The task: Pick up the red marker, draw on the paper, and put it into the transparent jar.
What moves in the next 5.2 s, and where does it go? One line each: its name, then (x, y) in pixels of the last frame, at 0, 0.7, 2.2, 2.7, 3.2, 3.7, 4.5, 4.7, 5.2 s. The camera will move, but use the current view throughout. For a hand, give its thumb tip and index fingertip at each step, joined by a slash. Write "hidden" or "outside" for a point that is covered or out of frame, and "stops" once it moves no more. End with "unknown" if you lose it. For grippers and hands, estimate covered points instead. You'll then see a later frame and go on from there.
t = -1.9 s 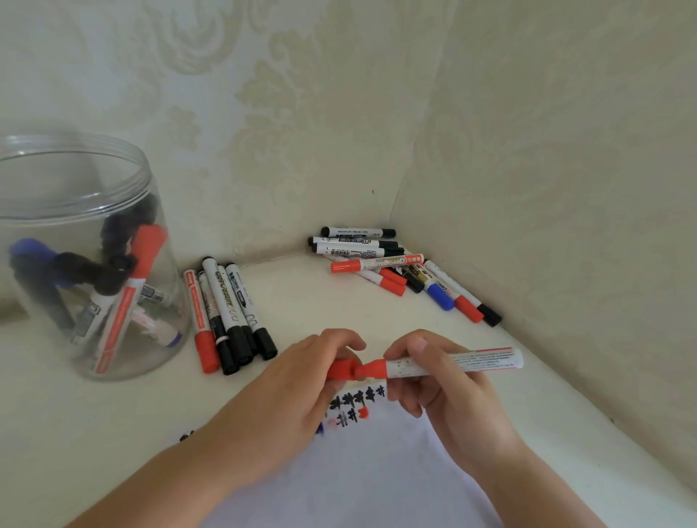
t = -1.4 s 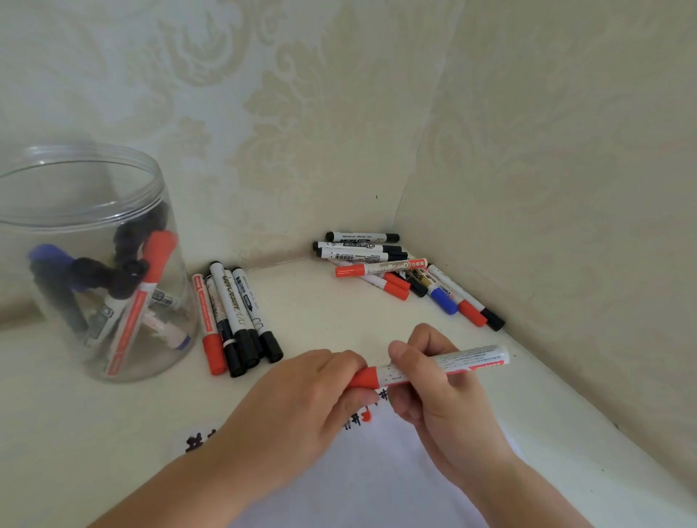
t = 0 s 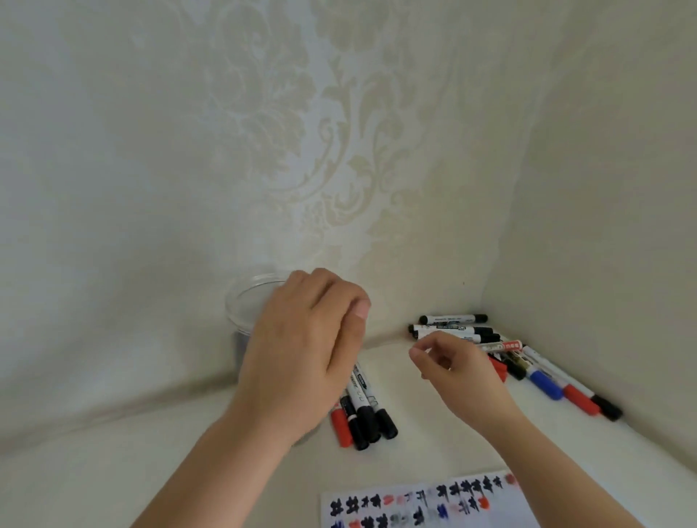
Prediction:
red-capped marker with grey label: (490, 347) hidden (560, 463) (559, 461) (560, 461) (586, 453) (541, 460) (548, 462) (424, 373)
black-capped whiteboard marker: (455, 336) (440, 339) (432, 417) stops
black-capped whiteboard marker: (451, 329) (437, 332) (429, 402) stops
left hand: (358, 300)/(366, 309) (441, 380)/(439, 356) outside/(467, 456) outside/(477, 465) outside/(478, 464) (498, 493)/(484, 428) (501, 472)/(486, 457) (500, 469)/(490, 464) (436, 363)/(436, 361)
right hand: (411, 349)/(412, 359) (472, 349)/(462, 341) (490, 465)/(512, 472) (500, 471)/(524, 482) (497, 469)/(524, 481) (507, 438)/(535, 447) (517, 435)/(496, 455) (521, 437)/(512, 465) (483, 419)/(485, 410)

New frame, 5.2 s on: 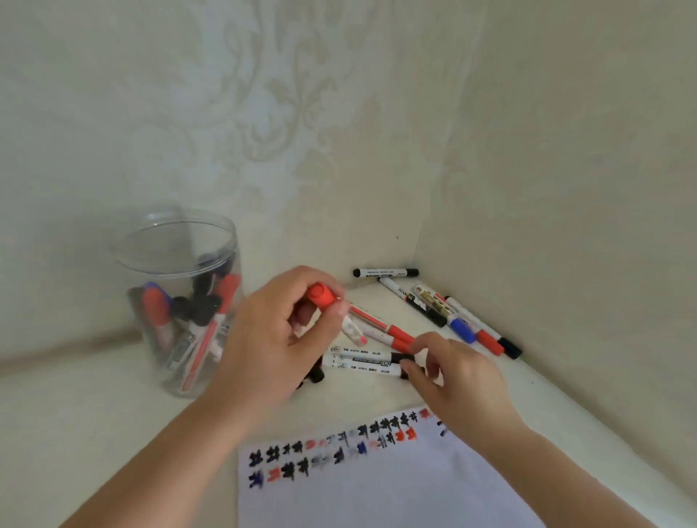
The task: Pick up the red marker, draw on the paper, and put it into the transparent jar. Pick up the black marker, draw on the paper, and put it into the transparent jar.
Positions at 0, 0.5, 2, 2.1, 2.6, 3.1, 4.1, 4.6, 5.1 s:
red-capped marker with grey label: (340, 316) (176, 205) (208, 282) stops
black-capped whiteboard marker: (365, 367) (365, 367) (482, 405) (505, 386) (493, 394) (495, 393) (501, 409) (467, 411) (384, 332)
left hand: (347, 302)/(346, 300) (175, 185)/(177, 214) (438, 420)/(427, 396) (430, 429)/(406, 375) (424, 462)/(404, 404) (424, 464)/(402, 406) (403, 408)/(416, 366) (413, 416)/(390, 415) (368, 346)/(361, 327)
right hand: (401, 361)/(404, 353) (346, 332)/(345, 336) (430, 379)/(427, 390) (450, 366)/(439, 375) (427, 399)/(454, 409) (428, 402)/(455, 412) (427, 398)/(440, 397) (435, 381)/(423, 405) (395, 379)/(408, 365)

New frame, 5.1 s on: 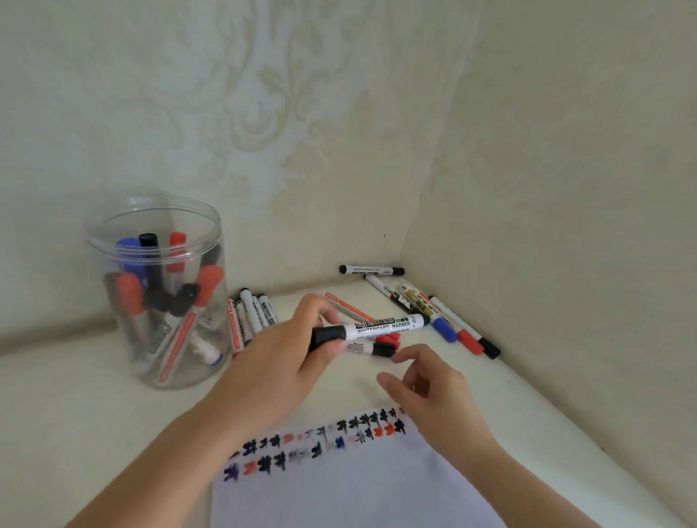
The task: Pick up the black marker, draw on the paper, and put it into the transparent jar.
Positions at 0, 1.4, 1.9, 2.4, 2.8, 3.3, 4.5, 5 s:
black-capped whiteboard marker: (359, 347) (370, 319) (438, 388) (463, 381) (470, 386) (464, 389) (465, 387) (433, 387)
left hand: (350, 340)/(344, 321) (353, 318)/(366, 308) (404, 402)/(397, 401) (412, 430)/(393, 369) (405, 458)/(383, 407) (406, 460)/(384, 407) (384, 406)/(398, 346) (395, 404)/(394, 389)
right hand: (376, 375)/(390, 361) (368, 335)/(364, 328) (401, 381)/(407, 392) (432, 371)/(420, 366) (419, 398)/(440, 407) (413, 399)/(438, 410) (408, 388)/(421, 391) (421, 366)/(391, 387)

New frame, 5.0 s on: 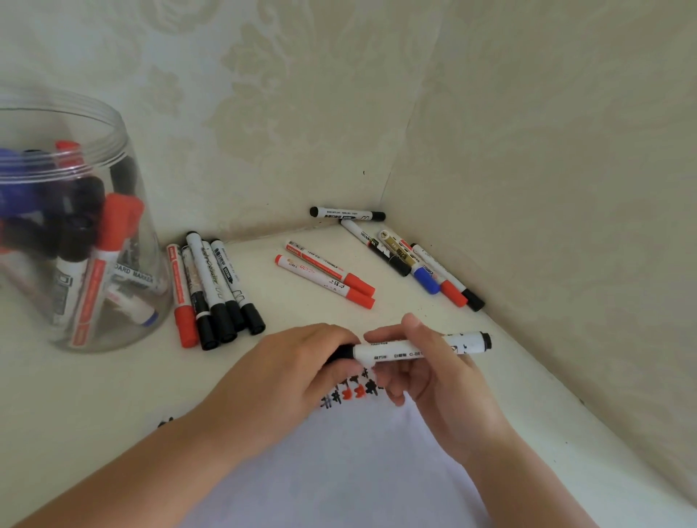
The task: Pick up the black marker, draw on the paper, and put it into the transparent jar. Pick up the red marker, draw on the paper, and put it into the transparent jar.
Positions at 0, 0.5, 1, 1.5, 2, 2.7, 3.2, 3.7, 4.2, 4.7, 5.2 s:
black-capped whiteboard marker: (412, 348) (382, 316) hidden hidden hidden hidden hidden hidden hidden hidden hidden
slim marker with red cap and red end: (325, 281) (325, 281) (325, 281) (325, 281) (332, 294) (425, 354) (472, 340) (464, 338) (464, 340) (474, 334) (454, 353)
left hand: (366, 367)/(367, 348) (352, 336)/(344, 322) unknown
right hand: (399, 323)/(363, 347) (385, 303)/(362, 338) (286, 259)/(285, 272) (308, 256)/(305, 266) (336, 286)/(329, 278) (375, 343)/(404, 358) (423, 329)/(419, 338) (414, 349)/(439, 361) (413, 351)/(438, 362) (418, 345)/(441, 359) (417, 321)/(394, 347)

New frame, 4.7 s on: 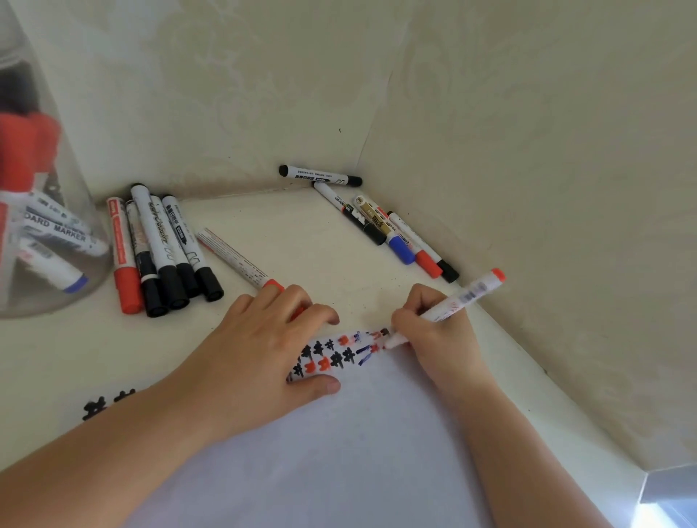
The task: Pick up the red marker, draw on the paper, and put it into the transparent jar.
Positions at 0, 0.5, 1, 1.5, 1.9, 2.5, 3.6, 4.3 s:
slim marker with red cap and red end: (446, 307) (430, 311) (397, 321) (410, 320) (341, 205) hidden hidden hidden
red-capped marker with red stripe: (246, 266) (246, 266) (246, 266) (246, 266) (246, 266) (226, 259) (406, 322) (454, 298)
left hand: (346, 385)/(336, 325) (317, 323)/(354, 284) (336, 334)/(353, 285) (350, 355)/(329, 339) (319, 264)/(318, 239) unknown
right hand: (389, 316)/(412, 330) (390, 287)/(363, 316) (355, 303)/(380, 334) (365, 300)/(392, 341) (323, 263)/(320, 284) (224, 266)/(237, 254) (356, 311)/(368, 330) (418, 287)/(402, 291)

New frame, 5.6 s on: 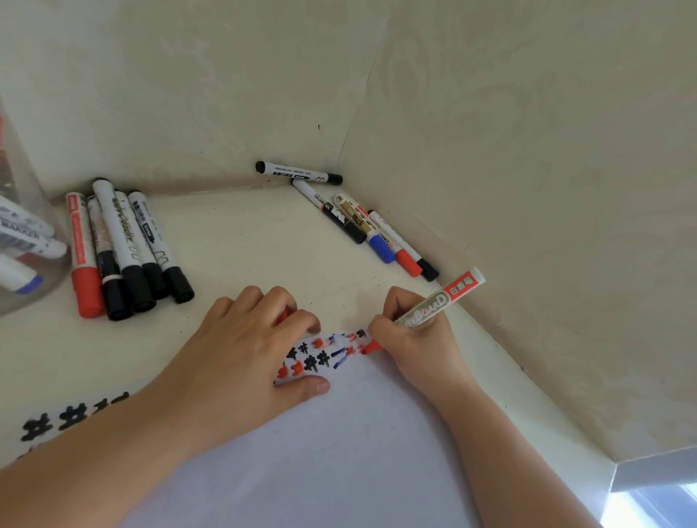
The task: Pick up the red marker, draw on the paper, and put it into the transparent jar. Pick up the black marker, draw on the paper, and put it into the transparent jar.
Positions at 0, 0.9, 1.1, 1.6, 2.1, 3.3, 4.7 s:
red-capped marker with red stripe: (425, 311) (412, 311) (387, 322) (381, 311) hidden hidden hidden
white marker with black cap and end: (298, 173) (298, 173) (298, 173) (298, 173) (298, 173) (310, 169) (334, 297)
slim black-and-white marker: (329, 210) (329, 210) (329, 210) (329, 210) (329, 210) (329, 210) (355, 281)
blue-capped marker with gold label: (364, 226) (364, 226) (364, 226) (364, 226) (364, 226) (361, 213) (363, 264)
left hand: (332, 381)/(312, 341) (305, 317)/(316, 288) (323, 342)/(332, 304) (333, 342)/(311, 330) unknown
right hand: (372, 323)/(397, 334) (372, 299)/(353, 315) (342, 318)/(344, 327) (338, 290)/(367, 325) (259, 226)/(261, 255) (359, 227)/(369, 210) (407, 286)/(374, 239)

